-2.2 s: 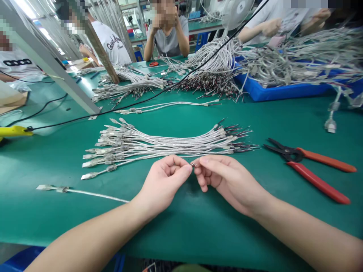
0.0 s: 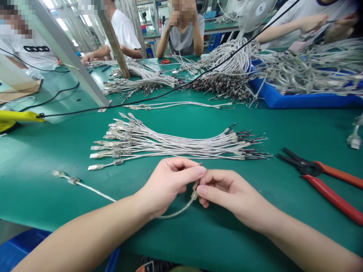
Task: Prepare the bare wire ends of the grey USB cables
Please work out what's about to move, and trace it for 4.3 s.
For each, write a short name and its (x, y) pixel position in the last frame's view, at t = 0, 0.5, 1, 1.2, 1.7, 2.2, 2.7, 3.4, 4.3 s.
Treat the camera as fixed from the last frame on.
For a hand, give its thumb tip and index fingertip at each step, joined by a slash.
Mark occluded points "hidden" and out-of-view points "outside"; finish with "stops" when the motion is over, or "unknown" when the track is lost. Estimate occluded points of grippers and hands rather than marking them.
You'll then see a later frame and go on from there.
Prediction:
grey USB cable: (113, 200) (113, 200) (113, 201) (113, 201) (116, 202) (100, 208) (91, 213) (84, 212) (93, 200)
red-handled wire stripper: (314, 171) (314, 171) (314, 171) (314, 171) (314, 171) (314, 171) (314, 171) (346, 187) (208, 174)
left hand: (208, 167)/(204, 174) (210, 169)/(203, 178) (216, 173)/(208, 182) (216, 178)/(211, 186) (212, 172)/(203, 178) (205, 166)/(199, 171) (204, 172)/(200, 175) (200, 165)/(191, 171) (188, 146)/(185, 154)
right hand: (195, 187)/(200, 196) (194, 188)/(200, 198) (208, 170)/(204, 171) (206, 172)/(205, 177) (210, 165)/(210, 174) (219, 156)/(214, 161) (296, 172)/(301, 150) (340, 180)/(292, 179) (202, 180)/(202, 182)

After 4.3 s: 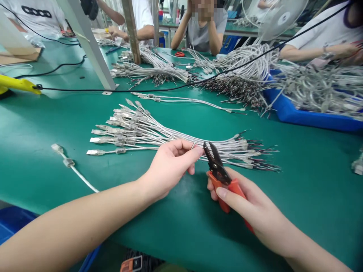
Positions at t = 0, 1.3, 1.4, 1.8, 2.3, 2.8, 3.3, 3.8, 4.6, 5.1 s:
grey USB cable: (95, 190) (96, 191) (96, 191) (96, 192) (96, 191) (95, 192) (96, 192) (95, 193) (96, 188) (121, 190)
red-handled wire stripper: (222, 179) (218, 181) (219, 181) (219, 180) (218, 180) (218, 180) (220, 180) (225, 181) (305, 150) (251, 166)
left hand: (206, 146)/(199, 154) (211, 148)/(200, 159) (210, 149)/(200, 159) (205, 149)/(200, 158) (205, 149)/(201, 158) (209, 147)/(202, 157) (208, 149)/(202, 160) (209, 149)/(203, 155) (203, 148)/(206, 148) (212, 161)/(218, 171)
right hand: (214, 184)/(211, 186) (213, 182)/(211, 183) (213, 182)/(211, 183) (212, 182)/(211, 182) (211, 181)/(211, 181) (208, 180)/(207, 180) (209, 179)/(211, 178) (210, 180)/(209, 172) (286, 149)/(282, 152) (231, 171)/(224, 162)

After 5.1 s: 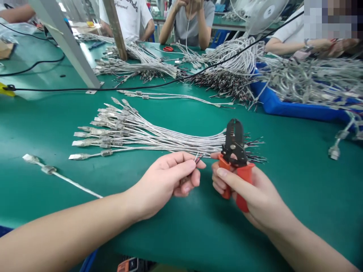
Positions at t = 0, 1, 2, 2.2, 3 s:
grey USB cable: (99, 196) (94, 205) (92, 204) (94, 208) (91, 204)
left hand: (197, 158)/(204, 167) (210, 175)/(203, 180) (211, 177)/(204, 183) (211, 178)/(206, 183) (212, 178)/(201, 180)
right hand: (216, 167)/(211, 158) (213, 172)/(210, 158) (210, 173)/(208, 159) (211, 172)/(209, 160) (213, 169)/(207, 159)

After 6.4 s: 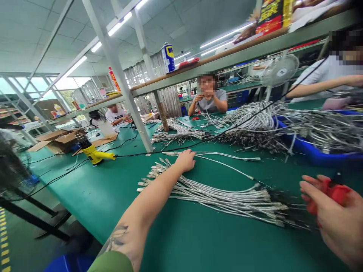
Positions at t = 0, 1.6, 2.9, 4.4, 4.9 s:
grey USB cable: (218, 162) (192, 180) (193, 200) (196, 200) (196, 199)
red-handled wire stripper: (330, 193) (250, 245) (256, 248) stops
left hand: (197, 162)/(197, 155) (186, 181)/(188, 182) (176, 199)/(167, 206) (184, 191)/(174, 202) (188, 197)/(184, 191)
right hand: (296, 177)/(309, 177) (244, 254)/(236, 225) (258, 192)/(255, 198) (261, 193)/(257, 194) (262, 193)/(259, 193)

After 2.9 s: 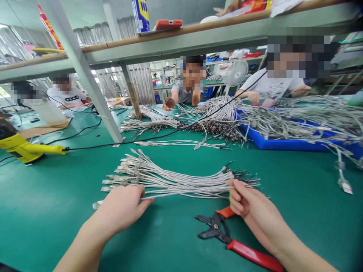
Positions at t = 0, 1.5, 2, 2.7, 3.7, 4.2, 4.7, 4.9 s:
left hand: (151, 197)/(141, 205) (160, 186)/(148, 200) (164, 191)/(160, 185) (165, 185)/(162, 187) (168, 180)/(166, 183) (176, 127)/(175, 129) (174, 103)/(175, 105) (172, 101)/(175, 103)
right hand: (231, 177)/(227, 183) (233, 178)/(227, 179) (234, 178)/(229, 177) (242, 179)/(252, 165) (217, 211)/(210, 212) (217, 212)/(208, 211) unknown

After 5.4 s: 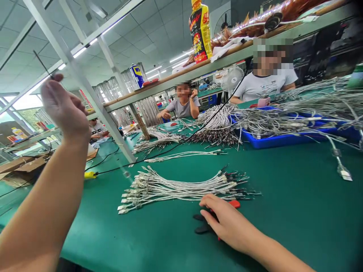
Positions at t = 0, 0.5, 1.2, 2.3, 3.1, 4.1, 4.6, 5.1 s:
grey USB cable: (105, 140) (153, 216) (135, 228) (133, 229) (131, 232) stops
left hand: (54, 82)/(68, 78) (181, 172)/(182, 172) (198, 188)/(196, 194) (203, 192)/(203, 202) (204, 195)/(202, 201) (204, 197)/(203, 203) (201, 193)/(199, 199) (202, 194)/(202, 202)
right hand: (204, 209)/(200, 212) (202, 202)/(198, 201) (200, 194)/(198, 196) (202, 191)/(202, 195) (202, 193)/(204, 199) (201, 196)/(201, 199) (201, 197)/(200, 195) (202, 196)/(205, 198)

